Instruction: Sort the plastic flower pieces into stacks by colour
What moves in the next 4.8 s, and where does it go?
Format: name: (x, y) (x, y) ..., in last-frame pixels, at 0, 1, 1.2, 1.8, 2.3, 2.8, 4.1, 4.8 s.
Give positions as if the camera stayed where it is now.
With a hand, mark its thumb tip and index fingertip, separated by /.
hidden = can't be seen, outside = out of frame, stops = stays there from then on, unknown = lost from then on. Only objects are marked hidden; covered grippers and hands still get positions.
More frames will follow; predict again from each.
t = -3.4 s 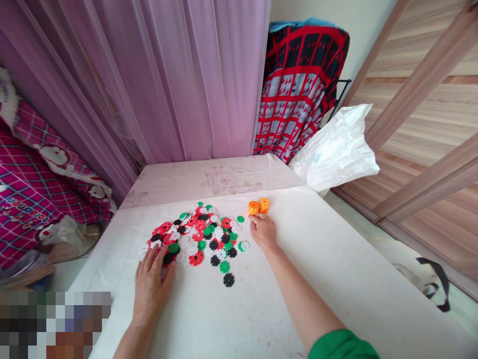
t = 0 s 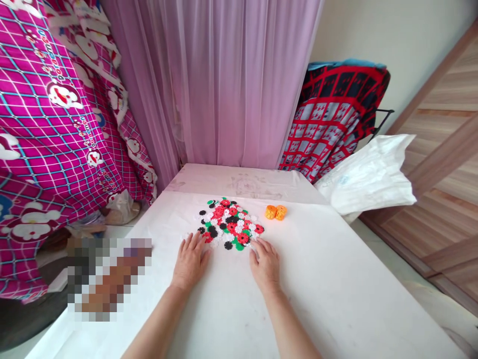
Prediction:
red plastic flower piece: hidden hidden (243, 239) (216, 252) (225, 243) stops
red plastic flower piece: (259, 229) (259, 229) (259, 229) (259, 229) (259, 229) (264, 229) (237, 231) (227, 240)
left hand: (206, 250)/(205, 237) (217, 247)/(220, 233) (226, 251)/(226, 234) (205, 233)/(206, 225) (210, 237)/(213, 231) stops
right hand: (253, 250)/(249, 242) (241, 241)/(244, 235) (241, 237)/(245, 234) (212, 259)/(214, 244) (223, 246)/(227, 240) (270, 233)/(267, 229) (238, 237)/(241, 229) (226, 247)/(227, 238)

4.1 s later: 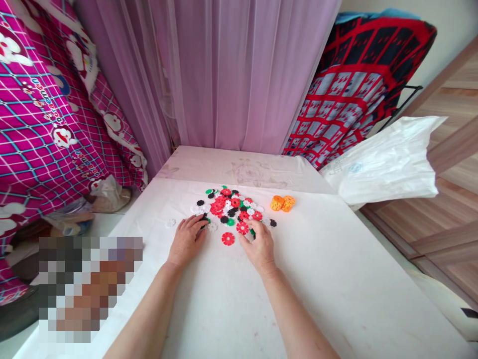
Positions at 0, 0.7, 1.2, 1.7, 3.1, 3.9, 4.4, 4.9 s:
red plastic flower piece: (242, 227) (230, 237) stops
left hand: (204, 229)/(208, 223) (206, 229)/(210, 222) (223, 239)/(227, 234) (224, 241)/(227, 235) (224, 241)/(226, 235) (224, 240)/(226, 235) (223, 241)/(226, 234) (191, 224)/(194, 217)
right hand: (241, 232)/(245, 223) (227, 242)/(228, 232) (233, 240)/(229, 237) (232, 239)/(230, 240) (235, 235)/(231, 233) (233, 235)/(228, 236) (237, 232)/(230, 230) (227, 241)/(228, 229)

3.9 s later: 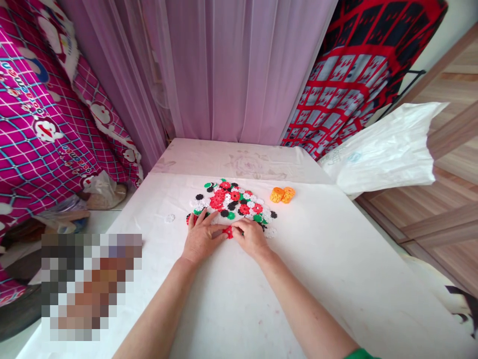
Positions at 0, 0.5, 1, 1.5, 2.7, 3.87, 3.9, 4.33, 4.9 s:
red plastic flower piece: (229, 231) (230, 231) (230, 229) (215, 233) stops
red plastic flower piece: (258, 208) (258, 208) (258, 208) (258, 208) (238, 227) (231, 230) stops
left hand: (226, 234)/(228, 228) (225, 234)/(228, 228) (192, 219)/(195, 212) (192, 218)/(195, 210) (186, 215)/(189, 210) stops
right hand: (235, 228)/(230, 230) (238, 225)/(231, 224) (229, 234)/(230, 223) (218, 233)/(218, 221) (239, 232)/(240, 222) (230, 234)/(232, 225) (230, 234)/(232, 225) (240, 226)/(238, 222) (243, 213)/(244, 206)

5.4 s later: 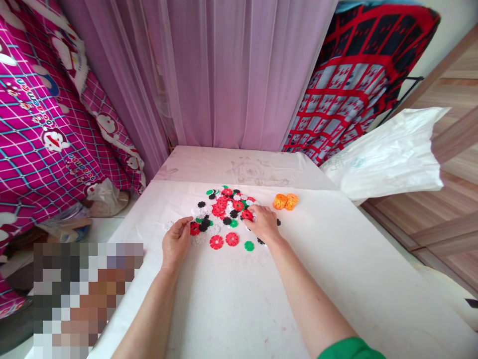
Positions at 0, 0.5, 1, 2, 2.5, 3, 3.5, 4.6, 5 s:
red plastic flower piece: (247, 214) (234, 236) (233, 238) (233, 239) hidden hidden hidden hidden hidden
red plastic flower piece: hidden (247, 208) (247, 208) (244, 208) (231, 239) stops
left hand: (189, 223)/(192, 220) (188, 223)/(192, 220) (189, 224)/(192, 220) (188, 223)/(192, 219) (218, 239)/(220, 232) (226, 242)/(231, 238) (225, 242)/(231, 239) (220, 239)/(225, 230) (197, 223)/(198, 217)
right hand: (246, 219)/(247, 212) (236, 243)/(236, 230) (232, 243)/(233, 231) (240, 213)/(238, 206) (236, 237)/(232, 237) (237, 236)/(234, 238) (236, 234)/(236, 237) (244, 221)/(239, 220) (236, 209)/(237, 203)

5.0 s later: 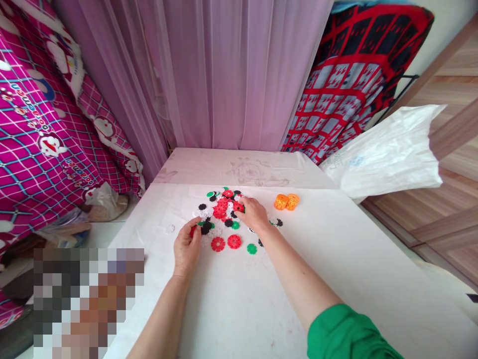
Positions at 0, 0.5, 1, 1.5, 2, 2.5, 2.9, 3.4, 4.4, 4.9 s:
red plastic flower piece: (239, 207) (235, 238) stops
right hand: (237, 211)/(238, 204) (239, 245)/(237, 235) (236, 244)/(235, 235) (236, 244)/(235, 234) (235, 246)/(233, 236) (234, 245)/(232, 235) (237, 244)/(236, 233) (255, 219)/(249, 220) (251, 221)/(253, 217) (255, 219)/(258, 214)

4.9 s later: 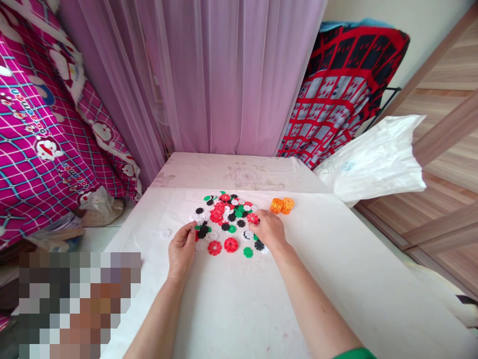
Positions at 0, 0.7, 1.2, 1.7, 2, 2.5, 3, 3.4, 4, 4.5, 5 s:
red plastic flower piece: (253, 218) (232, 243) (231, 245) (231, 245) (231, 245) (231, 245) hidden hidden hidden hidden hidden
red plastic flower piece: hidden hidden hidden hidden (263, 230) (260, 225) (232, 239) (231, 244) stops
right hand: (252, 222)/(254, 217) (232, 249)/(234, 241) (240, 239)/(240, 236) (255, 230)/(249, 225) (263, 229)/(260, 226) (260, 225)/(260, 225) (236, 237)/(234, 239) (240, 237)/(237, 238) (230, 250)/(225, 244) (222, 210)/(219, 200) (236, 227)/(235, 211)

